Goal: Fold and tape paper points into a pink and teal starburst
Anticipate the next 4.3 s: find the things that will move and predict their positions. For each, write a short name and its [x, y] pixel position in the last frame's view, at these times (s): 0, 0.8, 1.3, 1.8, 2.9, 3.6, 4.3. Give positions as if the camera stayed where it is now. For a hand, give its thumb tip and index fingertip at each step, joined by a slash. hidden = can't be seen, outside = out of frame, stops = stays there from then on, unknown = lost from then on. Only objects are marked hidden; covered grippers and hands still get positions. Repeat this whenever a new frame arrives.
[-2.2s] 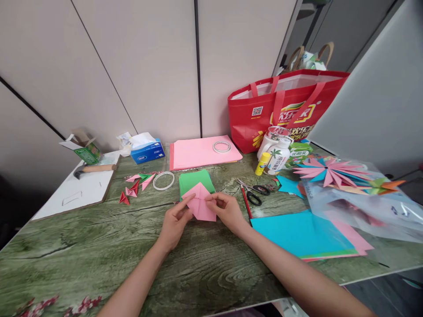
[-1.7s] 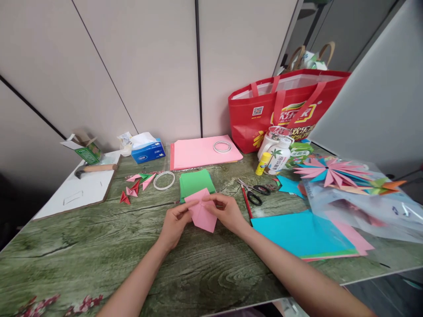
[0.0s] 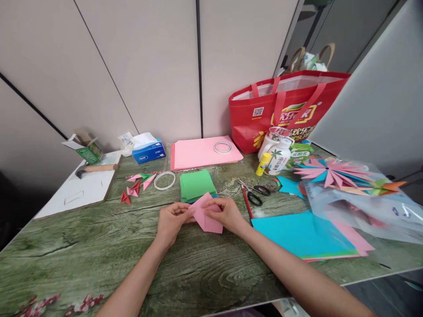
folded pink paper: [206, 213] [207, 212] [207, 211] [196, 202] [196, 204] [200, 204] [201, 204]
left hand: [196, 210]/[192, 209] [195, 207]/[194, 216] [199, 213]/[198, 195] [194, 210]/[192, 195] [196, 214]/[192, 194] [204, 221]/[200, 199] [204, 220]/[201, 200]
right hand: [206, 212]/[202, 209] [209, 211]/[205, 208] [207, 210]/[205, 205] [212, 206]/[202, 204] [202, 224]/[203, 217] [203, 212]/[204, 205] [204, 210]/[205, 207]

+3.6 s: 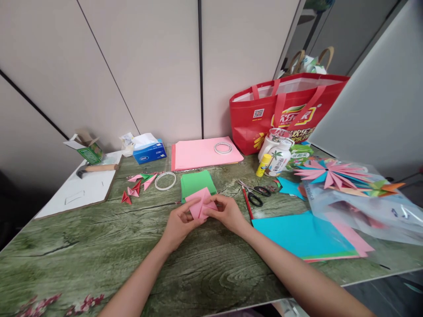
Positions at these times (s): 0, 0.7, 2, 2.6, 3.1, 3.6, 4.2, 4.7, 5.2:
folded pink paper: [201, 204] [202, 204] [202, 205] [199, 202] [198, 200] [199, 200] [197, 201] [194, 199] [200, 207]
left hand: [206, 221]/[201, 199] [205, 220]/[202, 200] [207, 221]/[203, 200] [204, 218]/[200, 200] [203, 217]/[201, 200] [203, 217]/[203, 208] [202, 217]/[201, 206] [199, 214]/[197, 204] [199, 212]/[193, 193]
right hand: [204, 212]/[205, 205] [205, 211]/[206, 207] [205, 210]/[208, 208] [204, 215]/[205, 197] [203, 215]/[206, 197] [204, 217]/[204, 203] [208, 211]/[204, 204] [211, 206]/[205, 198] [206, 207]/[205, 203]

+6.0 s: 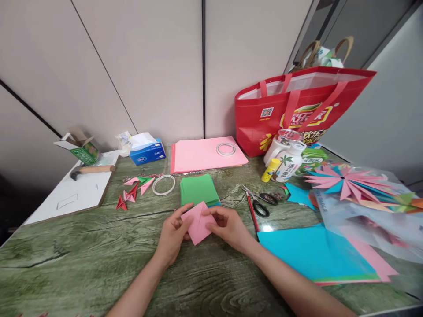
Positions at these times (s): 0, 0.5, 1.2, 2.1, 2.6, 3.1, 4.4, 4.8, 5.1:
folded pink paper: [199, 223] [200, 223] [201, 221] [199, 215] [198, 212] [197, 212] [201, 212] stops
left hand: [194, 217]/[194, 205] [197, 221]/[199, 210] [199, 222]/[197, 209] [194, 221]/[196, 209] [192, 219]/[194, 207] [194, 221]/[194, 209] [199, 225]/[200, 212] stops
right hand: [207, 227]/[203, 216] [210, 225]/[203, 213] [211, 224]/[204, 215] [212, 222]/[201, 222] [205, 230]/[198, 229] [206, 229]/[201, 231] [206, 223]/[209, 223] [206, 220]/[212, 226] [207, 221]/[214, 221]

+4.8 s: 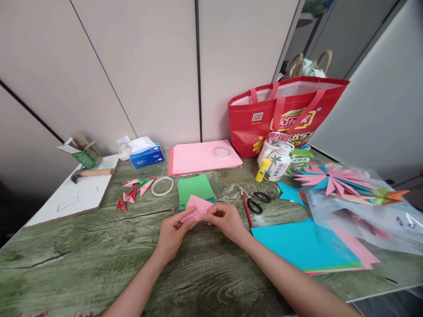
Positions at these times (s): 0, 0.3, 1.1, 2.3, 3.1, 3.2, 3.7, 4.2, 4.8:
right hand: [202, 216]/[208, 222] [203, 217]/[210, 217] [204, 217]/[203, 213] [205, 214]/[205, 213] [203, 216]/[204, 216] [203, 218]/[203, 217] [199, 223]/[201, 217] [200, 224]/[200, 217] [200, 225]/[202, 211]

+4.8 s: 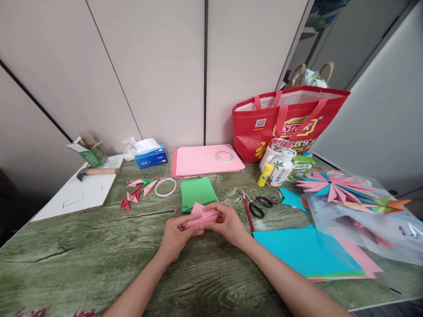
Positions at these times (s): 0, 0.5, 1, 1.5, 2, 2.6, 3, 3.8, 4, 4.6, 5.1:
folded pink paper: [202, 216] [197, 211] [197, 211] [201, 215] [200, 216] [203, 224] [201, 226] [202, 228] [203, 225] [199, 230] [203, 234]
left hand: [202, 227]/[201, 216] [197, 221]/[195, 210] [196, 220]/[194, 209] [200, 224]/[199, 214] [197, 225]/[198, 213] [203, 232]/[194, 205] [196, 219]/[196, 222] [195, 218]/[198, 224] [203, 223]/[204, 233] [201, 223]/[201, 234] [205, 228]/[199, 241]
right hand: [203, 226]/[205, 212] [204, 222]/[212, 215] [204, 218]/[209, 220] [203, 225]/[209, 207] [203, 229]/[205, 214] [204, 221]/[203, 210] [203, 225]/[202, 217] [203, 222]/[204, 222] [204, 219]/[205, 220] [206, 225]/[194, 213] [207, 219]/[201, 214]

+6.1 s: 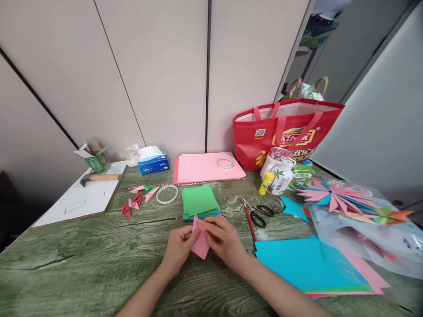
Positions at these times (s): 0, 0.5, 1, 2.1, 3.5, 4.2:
folded pink paper: [200, 239] [200, 235] [198, 237] [202, 240] [207, 247] [209, 248]
left hand: [202, 231]/[205, 237] [200, 229]/[197, 214] [199, 229]/[198, 215] [205, 234]/[189, 207] [215, 248]/[213, 251] [216, 249]/[214, 253]
right hand: [208, 232]/[198, 220] [207, 229]/[200, 221] [206, 232]/[196, 219] [205, 225]/[199, 224] [208, 224]/[209, 228] [210, 222]/[208, 226]

